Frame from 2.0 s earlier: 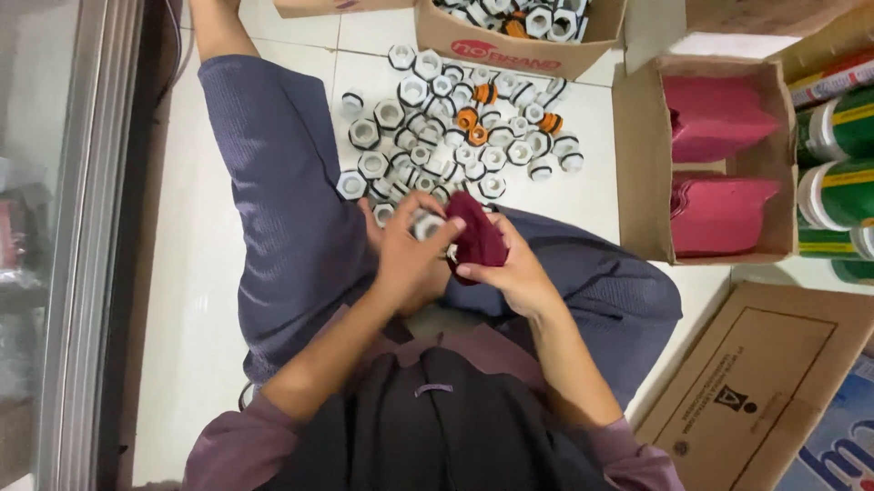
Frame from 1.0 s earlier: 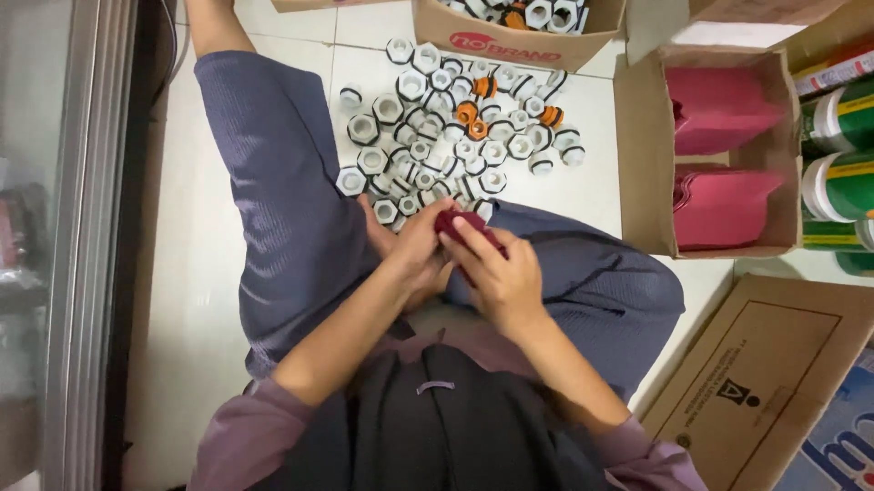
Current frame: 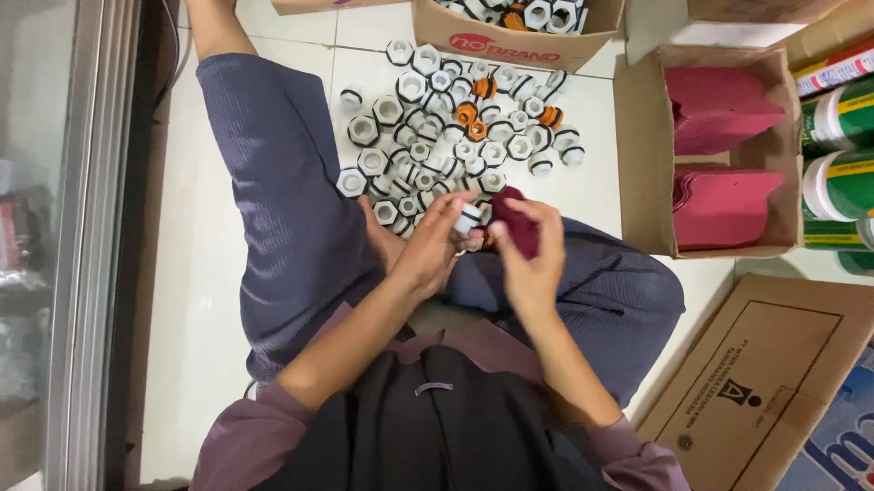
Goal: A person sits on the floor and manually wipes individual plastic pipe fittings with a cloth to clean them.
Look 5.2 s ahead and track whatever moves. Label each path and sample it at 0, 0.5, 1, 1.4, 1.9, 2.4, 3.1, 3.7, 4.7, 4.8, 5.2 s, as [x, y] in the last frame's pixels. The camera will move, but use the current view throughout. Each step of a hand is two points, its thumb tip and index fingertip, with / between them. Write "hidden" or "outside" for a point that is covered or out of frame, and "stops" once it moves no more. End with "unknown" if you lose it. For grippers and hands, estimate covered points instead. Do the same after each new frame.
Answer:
maroon cloth: [515, 222] [476, 224] [502, 220] [492, 239] [555, 223] [545, 219] [535, 213] [516, 202] [473, 219] [474, 216] [488, 240]
small white pipe fitting: [467, 218] [451, 219] [467, 213] [476, 225] [457, 198] hidden hidden hidden hidden hidden hidden
large white pipe fitting: hidden hidden hidden hidden [481, 213] [481, 213] [483, 202] [467, 198] [468, 188] [465, 190] [465, 208]
left hand: [458, 200]/[471, 196] [459, 211]/[463, 210] [449, 199]/[463, 201] [462, 210]/[473, 215] [442, 178]/[461, 190] [510, 141]/[510, 140] [478, 179]/[481, 185] [445, 174]/[472, 186] [440, 186]/[469, 188] [443, 184]/[472, 188] [443, 176]/[457, 169]
right hand: [490, 223]/[511, 205] [471, 239]/[469, 208] [491, 236]/[498, 202] [497, 208]/[484, 203] [576, 190]/[554, 194] [564, 193]/[549, 196] [553, 192]/[542, 186] [506, 219]/[510, 187] [466, 238]/[454, 226] [475, 240]/[461, 230] [478, 225]/[477, 206]

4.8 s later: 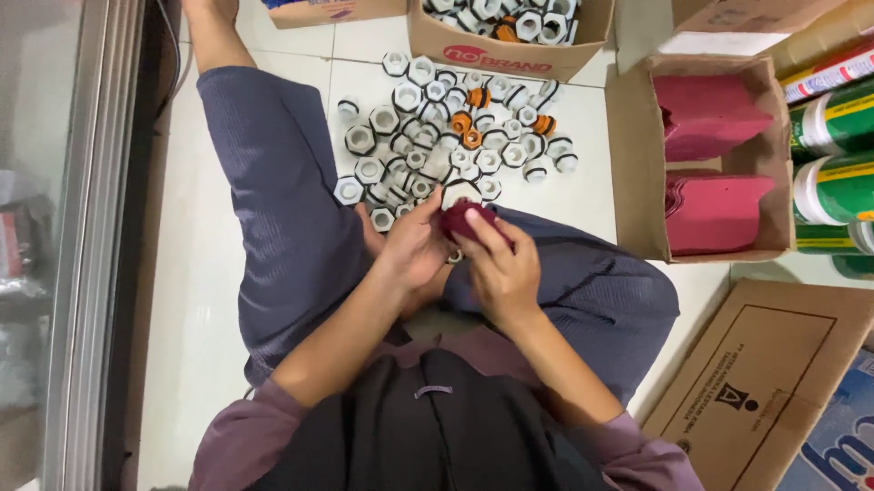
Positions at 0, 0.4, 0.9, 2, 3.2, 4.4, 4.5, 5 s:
maroon cloth: [467, 221] [482, 245] [508, 230] [457, 240] [536, 220] [497, 210] [474, 209] [493, 205]
large white pipe fitting: [460, 196] [458, 213] [446, 216] [447, 211] hidden hidden hidden hidden
orange pipe fitting: [489, 247] [489, 247] [489, 247] [489, 247] [489, 247] [473, 214] [472, 212] [465, 203]
left hand: [438, 191]/[467, 194] [437, 183]/[450, 175] [435, 178]/[456, 203] [455, 175]/[464, 192] [542, 29]/[548, 34] [458, 195]/[481, 206] [461, 193]/[482, 198] [448, 185]/[477, 195]
right hand: [468, 245]/[455, 235] [471, 230]/[470, 212] [488, 231]/[511, 214] [452, 269]/[434, 240] [540, 214]/[532, 201] [485, 218]/[500, 187] [463, 230]/[466, 197] [481, 235]/[485, 203]

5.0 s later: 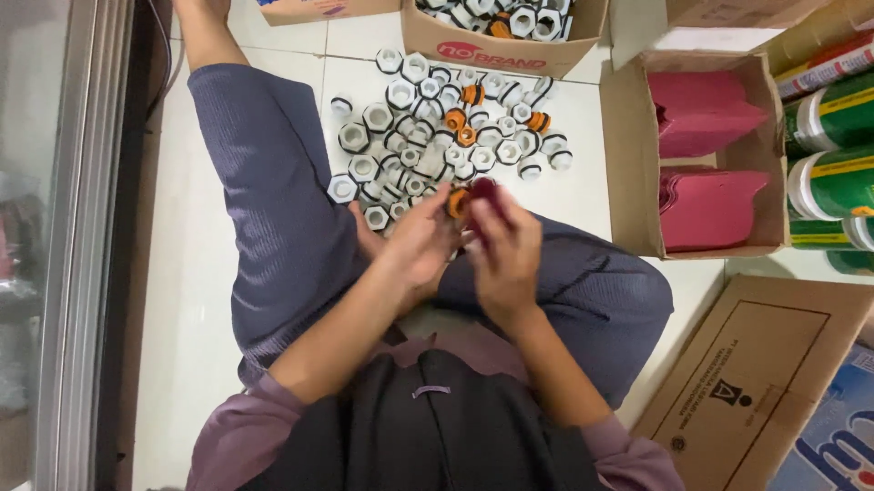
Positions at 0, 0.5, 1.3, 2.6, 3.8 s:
maroon cloth: [486, 205] [484, 237] [497, 228] [466, 215] [514, 242]
orange pipe fitting: [459, 203] [469, 217] [472, 216] hidden [465, 61]
left hand: [442, 185]/[471, 195] [457, 200]/[469, 192] [460, 197]/[468, 198] [459, 209]/[474, 208] [441, 41]/[472, 64]
right hand: [475, 235]/[479, 203] [505, 209]/[485, 193] [458, 238]/[495, 200] [451, 241]/[446, 203] [547, 214]/[496, 209]

